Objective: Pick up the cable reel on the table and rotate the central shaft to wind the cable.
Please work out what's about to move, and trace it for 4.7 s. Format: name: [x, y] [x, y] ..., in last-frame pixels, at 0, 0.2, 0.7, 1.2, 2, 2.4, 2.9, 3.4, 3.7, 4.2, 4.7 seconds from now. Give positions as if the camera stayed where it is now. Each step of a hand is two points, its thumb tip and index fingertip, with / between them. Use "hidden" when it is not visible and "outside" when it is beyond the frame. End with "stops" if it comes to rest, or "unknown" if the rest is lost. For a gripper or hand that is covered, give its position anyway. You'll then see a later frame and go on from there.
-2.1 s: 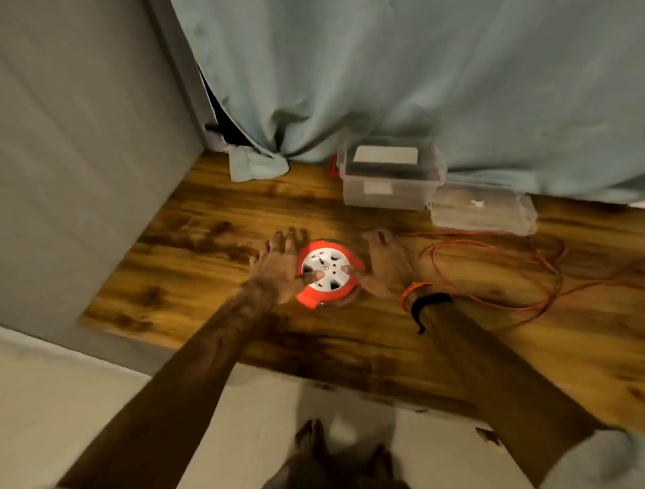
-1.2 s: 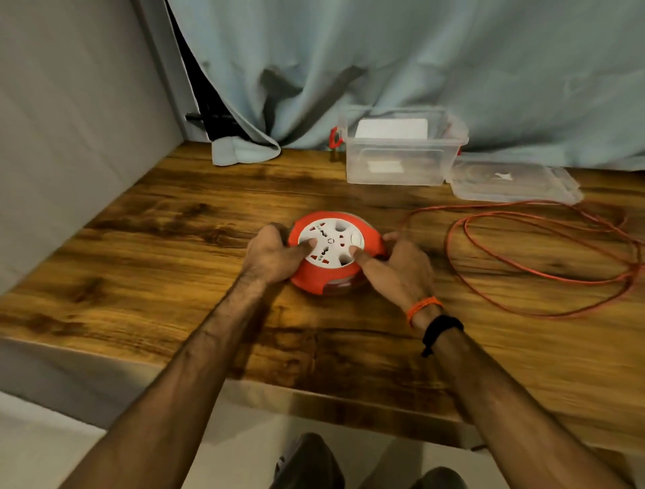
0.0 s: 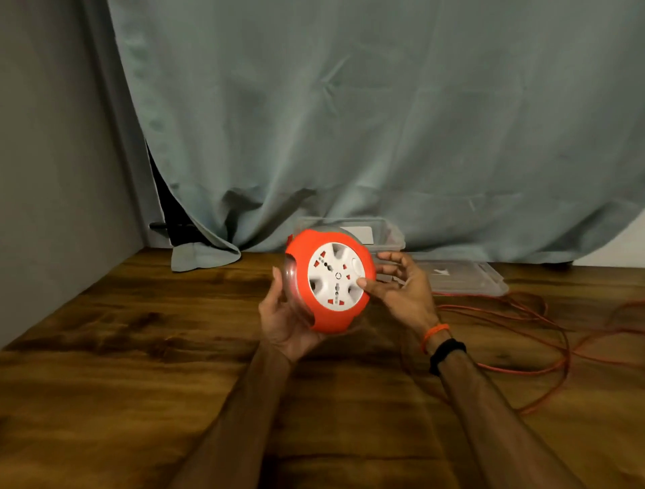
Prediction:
orange and white cable reel with cord: [330, 279] [330, 279] [326, 278] [331, 283] [336, 287] [335, 287] [343, 290] [335, 285] [340, 290] [350, 290] [340, 288]
left hand: [291, 266]/[337, 266] [300, 272]/[339, 269] [292, 265]/[337, 259] [303, 263]/[349, 265] [307, 264]/[348, 266] [307, 262]/[351, 265] [315, 268]/[354, 269] [304, 263]/[345, 261] [309, 266]/[348, 267] [324, 271]/[354, 266] [311, 265]/[355, 268]
right hand: [357, 282]/[377, 258] [352, 283]/[371, 259] [347, 283]/[367, 256] [358, 299]/[334, 269] [344, 306]/[344, 257] [338, 290]/[360, 257] [355, 306]/[358, 263] [349, 287]/[362, 289] [362, 297]/[348, 259] [339, 299]/[376, 304] [363, 296]/[362, 264]

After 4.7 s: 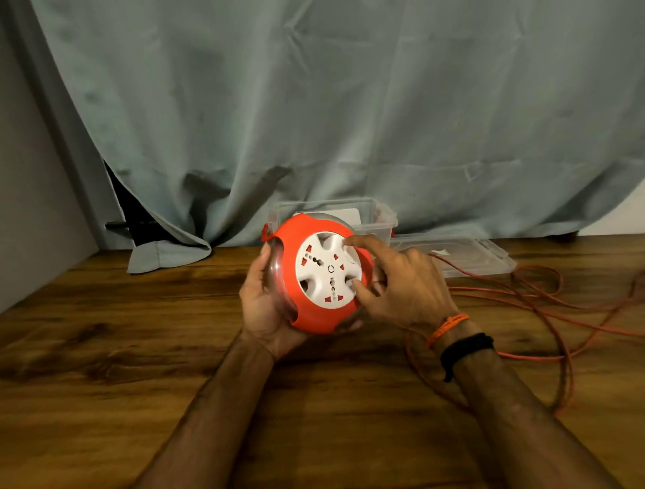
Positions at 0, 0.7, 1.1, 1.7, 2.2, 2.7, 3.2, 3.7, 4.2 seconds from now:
orange and white cable reel with cord: [321, 272] [332, 276] [322, 275] [332, 279] [329, 278] [332, 281] [333, 279] [325, 278] [330, 282]
left hand: [284, 247]/[338, 249] [289, 250]/[334, 249] [287, 251]/[345, 256] [299, 249]/[350, 251] [295, 249]/[346, 253] [297, 252]/[346, 254] [292, 248]/[342, 249] [287, 250]/[337, 248] [297, 252]/[343, 250]
right hand: [351, 280]/[346, 241] [320, 293]/[362, 285] [349, 276]/[360, 255] [338, 302]/[361, 266] [331, 279]/[369, 291] [357, 293]/[342, 243] [320, 297]/[365, 287] [361, 289]/[346, 245] [348, 299]/[352, 255]

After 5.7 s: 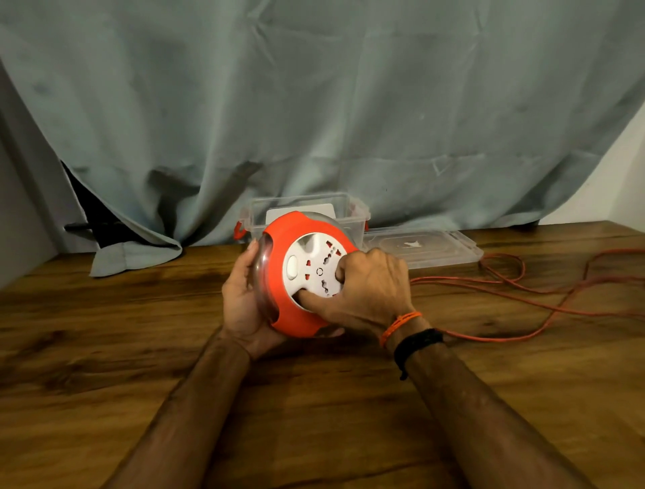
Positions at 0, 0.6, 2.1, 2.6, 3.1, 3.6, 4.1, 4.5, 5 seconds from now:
left hand: [276, 244]/[330, 249] [264, 243]/[317, 246] [265, 244]/[317, 247] [273, 245]/[324, 248] [265, 242]/[316, 243] [275, 248]/[328, 256] [265, 240]/[316, 241] [268, 241]/[318, 240] [272, 240]/[323, 243]
right hand: [296, 291]/[343, 282] [340, 271]/[322, 238] [336, 280]/[312, 236] [317, 297]/[333, 257] [291, 281]/[337, 285] [336, 285]/[315, 237] [297, 289]/[342, 282] [300, 286]/[343, 283] [300, 283]/[335, 279]

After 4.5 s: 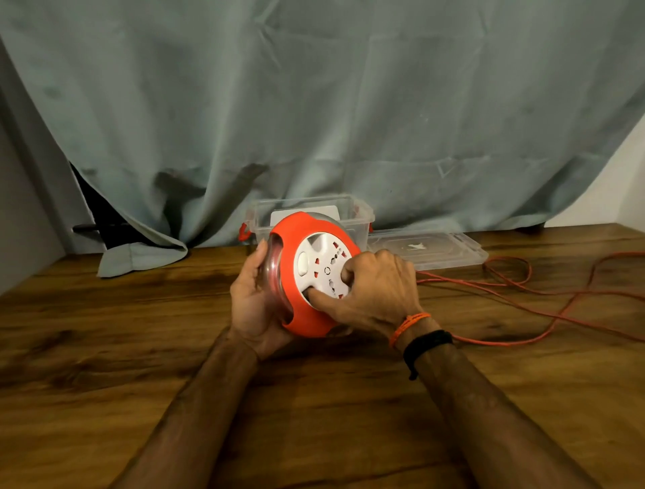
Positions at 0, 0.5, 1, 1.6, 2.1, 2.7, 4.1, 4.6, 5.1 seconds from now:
left hand: [273, 242]/[323, 242] [277, 241]/[327, 245] [276, 246]/[324, 250] [263, 243]/[308, 241] [273, 247]/[330, 254] [273, 246]/[320, 247] [278, 246]/[325, 252] [266, 238]/[314, 239] [274, 247]/[323, 251]
right hand: [305, 288]/[348, 285] [305, 285]/[340, 281] [344, 276]/[315, 236] [295, 290]/[341, 285] [340, 282]/[323, 244] [325, 296]/[331, 250] [329, 296]/[330, 249] [299, 279]/[345, 290] [341, 287]/[320, 239]

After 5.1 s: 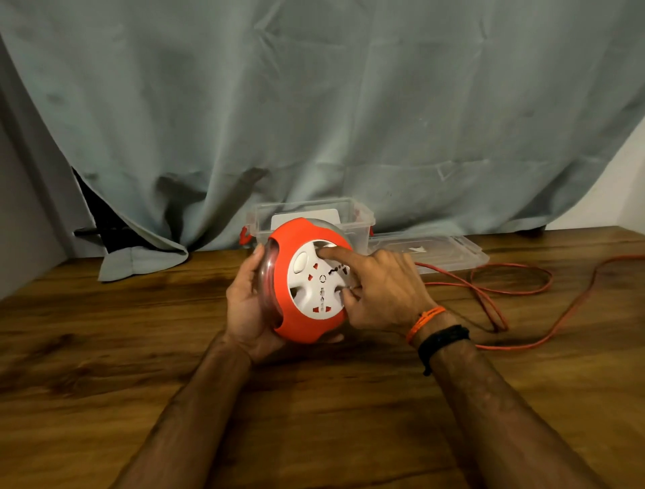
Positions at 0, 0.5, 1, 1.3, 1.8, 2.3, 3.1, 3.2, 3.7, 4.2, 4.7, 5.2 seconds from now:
left hand: [275, 250]/[324, 255] [274, 245]/[322, 245] [269, 245]/[315, 243] [266, 242]/[311, 242] [273, 249]/[322, 252] [264, 249]/[308, 248] [275, 251]/[331, 257] [274, 249]/[328, 254] [265, 247]/[310, 245] [266, 244]/[316, 241] [260, 244]/[313, 242] [268, 247]/[316, 246]
right hand: [342, 291]/[321, 243] [310, 297]/[346, 278] [302, 289]/[348, 290] [303, 283]/[338, 288] [336, 285]/[318, 245] [295, 291]/[341, 292] [341, 285]/[317, 240] [338, 285]/[317, 240] [302, 295]/[340, 279] [295, 283]/[343, 292] [329, 281]/[326, 245] [319, 297]/[329, 249]

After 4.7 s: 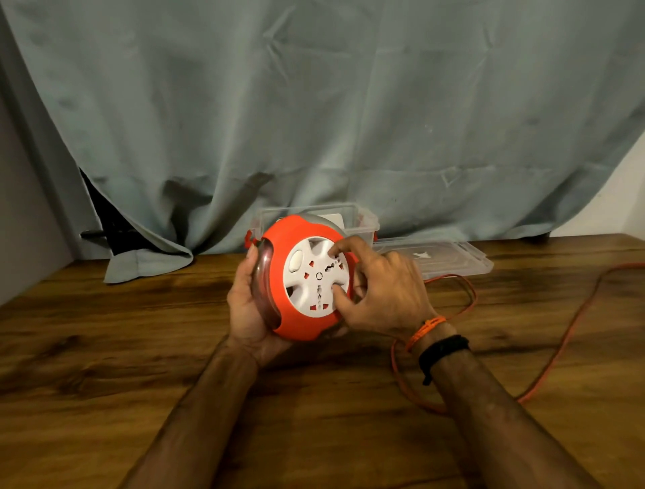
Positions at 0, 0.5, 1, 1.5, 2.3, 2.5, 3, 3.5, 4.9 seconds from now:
right hand: [333, 286]/[331, 251] [324, 302]/[334, 254] [298, 274]/[335, 309] [329, 296]/[328, 244] [300, 285]/[343, 297] [304, 280]/[342, 313] [323, 293]/[331, 256] [326, 303]/[333, 260] [330, 297]/[327, 247]

